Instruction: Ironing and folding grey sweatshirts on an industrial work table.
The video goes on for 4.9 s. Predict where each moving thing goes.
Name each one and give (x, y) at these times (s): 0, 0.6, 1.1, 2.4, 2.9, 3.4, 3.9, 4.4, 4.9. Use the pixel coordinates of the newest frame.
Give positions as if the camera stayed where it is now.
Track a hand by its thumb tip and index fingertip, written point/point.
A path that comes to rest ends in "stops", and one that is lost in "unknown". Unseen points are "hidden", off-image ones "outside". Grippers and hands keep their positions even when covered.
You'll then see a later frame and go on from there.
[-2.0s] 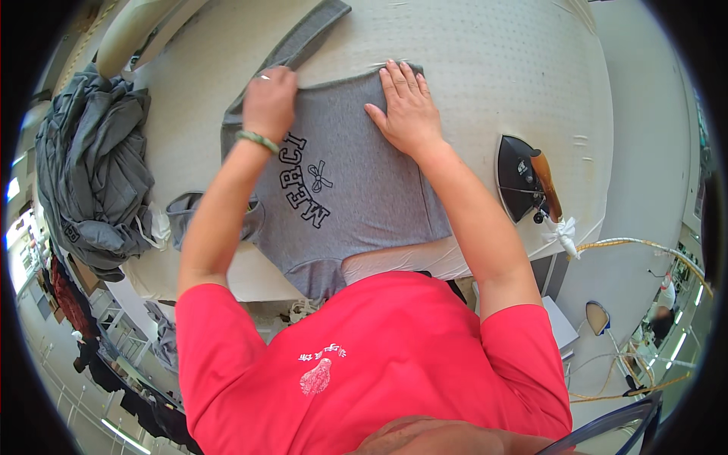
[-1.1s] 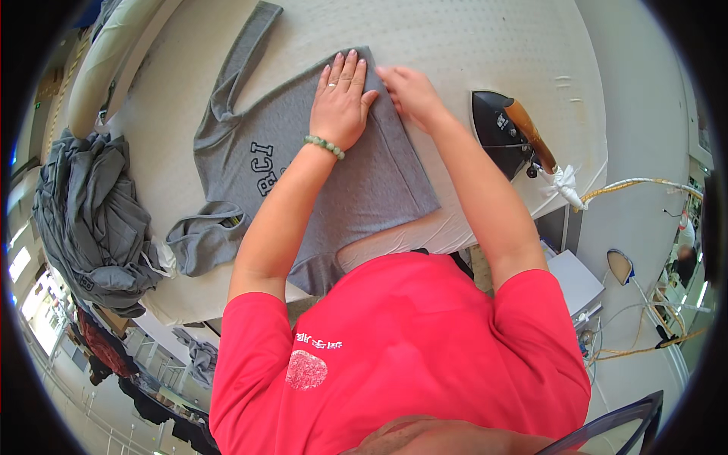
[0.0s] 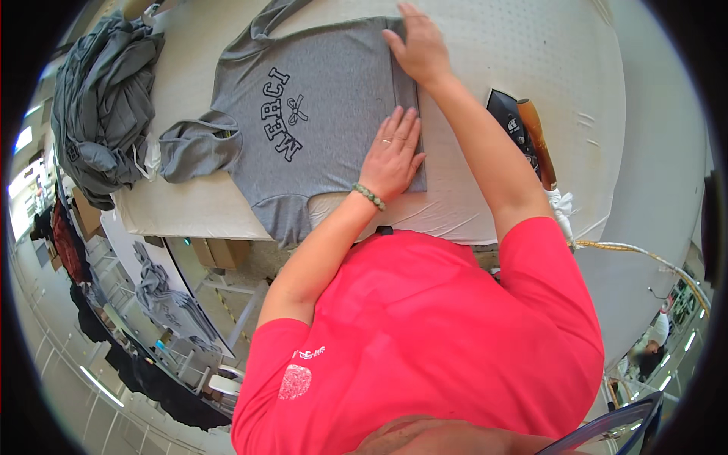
grey MERCI hooded sweatshirt: (299, 114) (298, 112) (291, 114) (309, 107) (301, 116) (299, 116) (287, 114) (272, 141) (280, 138)
left hand: (420, 152)/(418, 121) (403, 63)/(402, 40) (406, 66)/(393, 34) (423, 179)/(421, 148) (281, 221)/(278, 211) (248, 205)/(246, 207) (267, 192)/(269, 199) (262, 200)/(258, 200) (265, 200)/(257, 195)
right hand: (387, 35)/(404, 9) (400, 45)/(408, 40) (405, 164)/(409, 167) (391, 83)/(399, 47) (400, 165)/(406, 127) (401, 160)/(402, 125) (241, 177)/(236, 179) (234, 157)/(231, 157) (231, 153)/(229, 151)

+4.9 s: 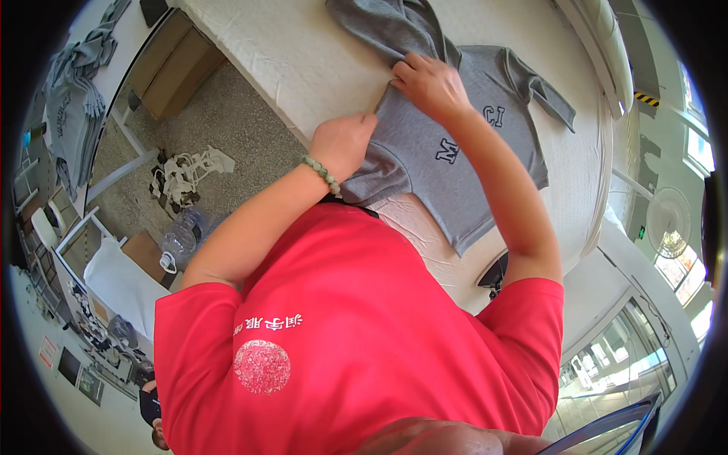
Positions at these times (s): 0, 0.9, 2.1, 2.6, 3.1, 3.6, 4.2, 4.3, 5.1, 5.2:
grey MERCI hooded sweatshirt: (464, 148) (481, 147) stops
left hand: (364, 141)/(363, 128) (349, 183)/(340, 172) (366, 126)/(355, 119) (368, 130)/(359, 116) (367, 131)/(358, 118) (358, 172)/(344, 170) (359, 134)/(344, 127) (356, 134)/(341, 123) (351, 123)/(389, 87) (351, 123)/(389, 87)
right hand: (403, 79)/(404, 75) (377, 129)/(385, 93) (402, 171)/(405, 167) (403, 167)/(406, 167) (395, 162)/(402, 159) (373, 135)/(389, 92) (372, 131)/(388, 91) (375, 132)/(386, 95) (514, 271)/(530, 277) (511, 272)/(526, 277)

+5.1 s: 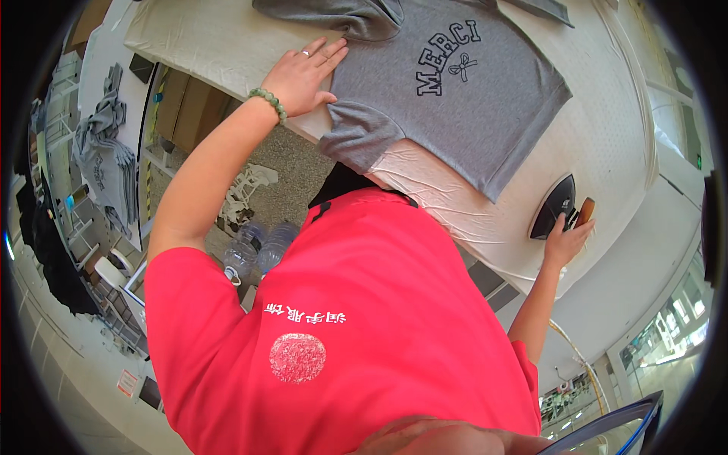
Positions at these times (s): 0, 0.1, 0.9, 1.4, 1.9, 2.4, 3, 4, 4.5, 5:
grey MERCI hooded sweatshirt: (458, 68) (458, 68) (458, 68) (464, 52) (460, 68) (456, 70) (456, 70) (456, 70) (455, 77) (458, 75)
black steam iron with wooden handle: (560, 210) (559, 210) (360, 78) (337, 89) (417, 128) (489, 122) (496, 141) (486, 171) (490, 121) (490, 121)
left hand: (328, 93)/(345, 47) (327, 94)/(345, 48) (338, 87)/(341, 29) (350, 180)/(339, 169) (307, 161)/(307, 166) (340, 111)/(339, 100) (422, 169)/(440, 156) (410, 84)/(428, 73) outside outside
right hand: (568, 213)/(589, 217) (565, 215)/(584, 219) (383, 77)/(397, 58) (360, 86)/(370, 73) (432, 126)/(443, 114) (495, 112)/(504, 106) (487, 136)/(501, 122) (479, 187)/(497, 162) (489, 68)/(500, 52) outside

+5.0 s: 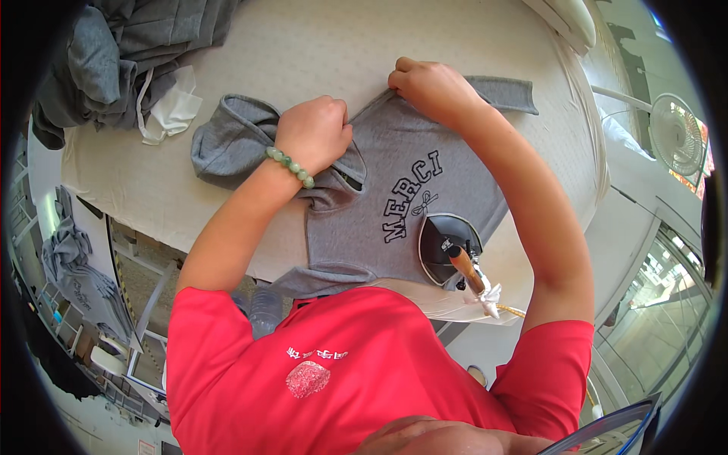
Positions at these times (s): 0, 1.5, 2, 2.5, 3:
left hand: (345, 126)/(336, 123) (334, 124)/(379, 87) (382, 92)/(392, 86) (385, 89)/(386, 89) (363, 98)/(396, 81)
right hand: (405, 90)/(400, 85) (438, 115)/(441, 103) (437, 121)/(441, 120) (438, 115)/(444, 117) (412, 112)/(414, 87)

